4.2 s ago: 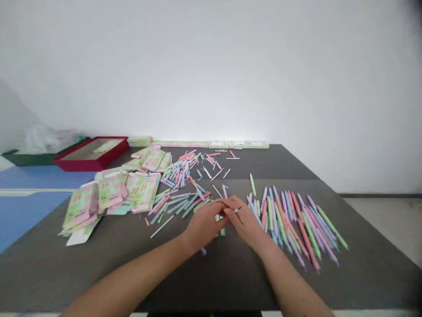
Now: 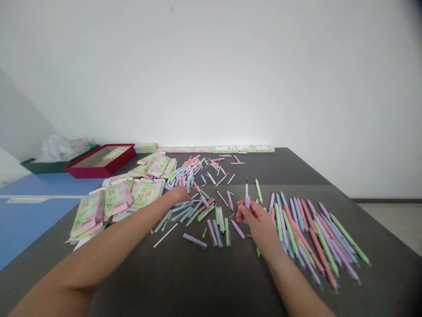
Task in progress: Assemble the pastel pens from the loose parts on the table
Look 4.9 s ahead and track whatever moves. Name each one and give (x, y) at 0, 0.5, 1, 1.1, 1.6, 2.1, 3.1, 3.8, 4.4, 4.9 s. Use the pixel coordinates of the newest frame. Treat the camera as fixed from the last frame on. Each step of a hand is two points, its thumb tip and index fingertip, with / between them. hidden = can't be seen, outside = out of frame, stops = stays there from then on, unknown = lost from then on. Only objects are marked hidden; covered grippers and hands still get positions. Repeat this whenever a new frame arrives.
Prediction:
purple pen barrel with refill: (247, 201) (247, 200) (238, 207) (233, 209) (228, 215) (228, 214) (230, 213) (231, 213) (226, 217) (231, 212)
purple pen cap: (194, 240) (194, 240) (194, 240) (194, 240) (194, 240) (194, 240) (194, 240) (198, 245) (190, 206) (195, 229)
left hand: (192, 197)/(189, 195) (199, 190)/(197, 187) (204, 180)/(204, 187) (206, 181)/(208, 187) (214, 187)/(216, 190) (218, 190)/(218, 195) (222, 195)/(221, 197) (196, 250)/(199, 246) (189, 204)/(192, 205) (195, 233)/(193, 234)
right hand: (242, 206)/(237, 206) (242, 205)/(237, 206) (233, 211)/(229, 214) (229, 215)/(225, 219) (225, 220)/(224, 227) (225, 219)/(223, 226) (227, 218)/(222, 219) (227, 218)/(223, 218) (222, 223)/(219, 225) (227, 218)/(223, 219)

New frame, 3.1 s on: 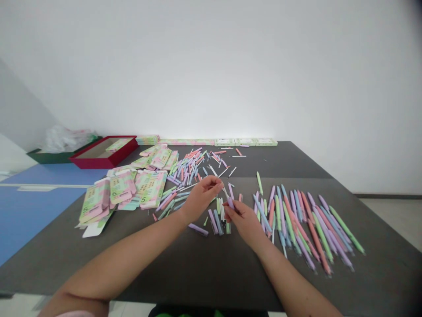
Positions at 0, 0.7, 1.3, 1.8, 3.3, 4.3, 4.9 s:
purple pen barrel with refill: (230, 203) (232, 202) (226, 207) (232, 202) (241, 196) (252, 189) (256, 189)
purple pen cap: (198, 229) (199, 232) (190, 196) (196, 218) (189, 226) stops
left hand: (224, 185)/(222, 187) (198, 237)/(200, 233) (191, 194)/(194, 194) (197, 222)/(194, 223) (192, 198)/(193, 200) (238, 224)/(237, 222) (219, 190)/(221, 189)
right hand: (227, 208)/(222, 209) (227, 207)/(224, 207) (223, 212)/(220, 214) (227, 207)/(223, 209) (237, 200)/(232, 200) (246, 194)/(242, 193) (251, 191)/(246, 191)

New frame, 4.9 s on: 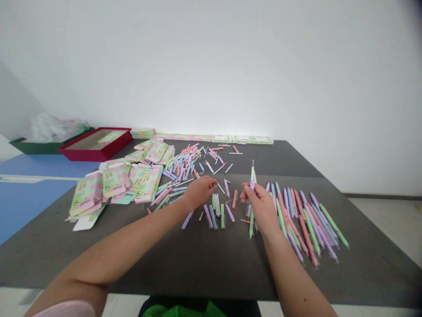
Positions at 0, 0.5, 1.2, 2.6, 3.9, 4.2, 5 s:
purple pen barrel with refill: (252, 185) (250, 185) (237, 193) (221, 203) (221, 213) (221, 219) (225, 223)
purple pen tip section: hidden hidden (205, 179) (209, 200) (212, 208) (211, 213) (214, 215)
left hand: (216, 186)/(217, 185) (182, 172)/(184, 172) (204, 183)/(205, 179) (211, 202)/(215, 201) (210, 211)/(212, 209) (211, 214)/(214, 213) (213, 216)/(216, 214)
right hand: (247, 187)/(242, 187) (245, 188)/(241, 187) (232, 196)/(228, 197) (223, 206)/(219, 202) (216, 217)/(216, 215) (217, 214)/(215, 225) (218, 214)/(217, 227)

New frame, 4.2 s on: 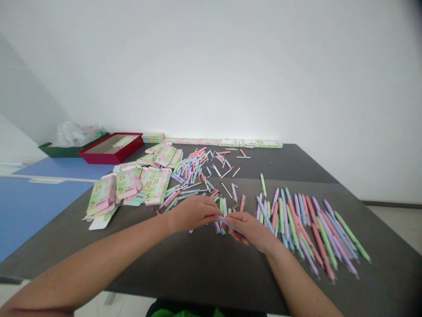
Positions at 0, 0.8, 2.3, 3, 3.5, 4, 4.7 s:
purple pen barrel with refill: (229, 225) (234, 229) (229, 223) (224, 207) (221, 209) (220, 205) (235, 193)
purple pen tip section: (220, 217) (222, 220) (214, 203) (208, 194) (201, 186) (201, 189) (226, 178)
left hand: (220, 218)/(222, 218) (221, 221)/(224, 219) (223, 208)/(223, 211) (204, 188)/(206, 192) (206, 188)/(207, 191) (211, 191)/(209, 197) (216, 201)/(219, 202)
right hand: (226, 218)/(223, 230) (226, 219)/(225, 232) (227, 214)/(224, 226) (242, 217)/(229, 205) (235, 227)/(229, 212) (224, 220)/(221, 207) (238, 202)/(233, 204)

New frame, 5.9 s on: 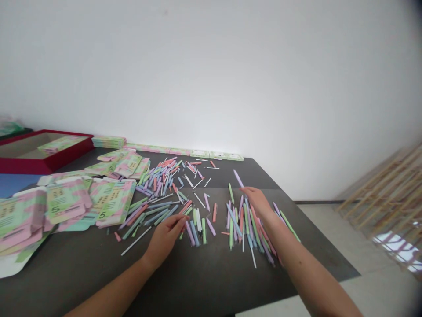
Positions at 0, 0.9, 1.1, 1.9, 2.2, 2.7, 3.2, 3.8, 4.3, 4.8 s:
purple pen barrel with refill: (241, 184) (226, 194) stops
purple pen tip section: (236, 174) (224, 187) stops
short purple pen tube: (207, 203) (207, 203) (206, 201) (171, 207) (171, 207) (170, 211) (162, 238) hidden hidden hidden
pink pen barrel: (214, 212) (214, 212) (214, 212) (214, 212) (212, 210) (209, 205) (206, 211) (186, 226) (177, 220) (177, 221)
left hand: (187, 219)/(190, 220) (180, 216)/(185, 217) (180, 215)/(183, 216) (175, 211)/(179, 207) (175, 212)/(179, 208) (168, 218)/(172, 209) (160, 245)/(161, 240) (189, 222)/(193, 225) (177, 218)/(183, 219) (177, 217)/(183, 220)
right hand: (242, 190)/(237, 191) (207, 199)/(210, 199) (204, 198)/(206, 197) (212, 204)/(214, 205) (214, 211)/(215, 207) (213, 213)/(207, 209) (208, 221)/(203, 212) (208, 228)/(205, 219) (210, 233)/(207, 225) (202, 225)/(204, 226)

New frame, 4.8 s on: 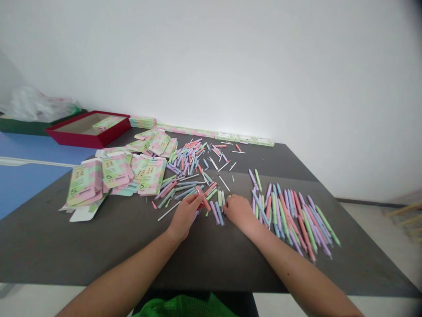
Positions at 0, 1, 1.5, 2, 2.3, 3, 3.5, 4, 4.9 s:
white pen refill: hidden hidden hidden hidden hidden hidden hidden (209, 178) (205, 204)
right hand: (226, 205)/(228, 207) (225, 201)/(228, 202) (226, 202)/(226, 203) (228, 201)/(229, 204) (228, 193)/(229, 196) (207, 163)/(209, 161) (198, 165)/(201, 164) (205, 166)/(205, 168) unknown

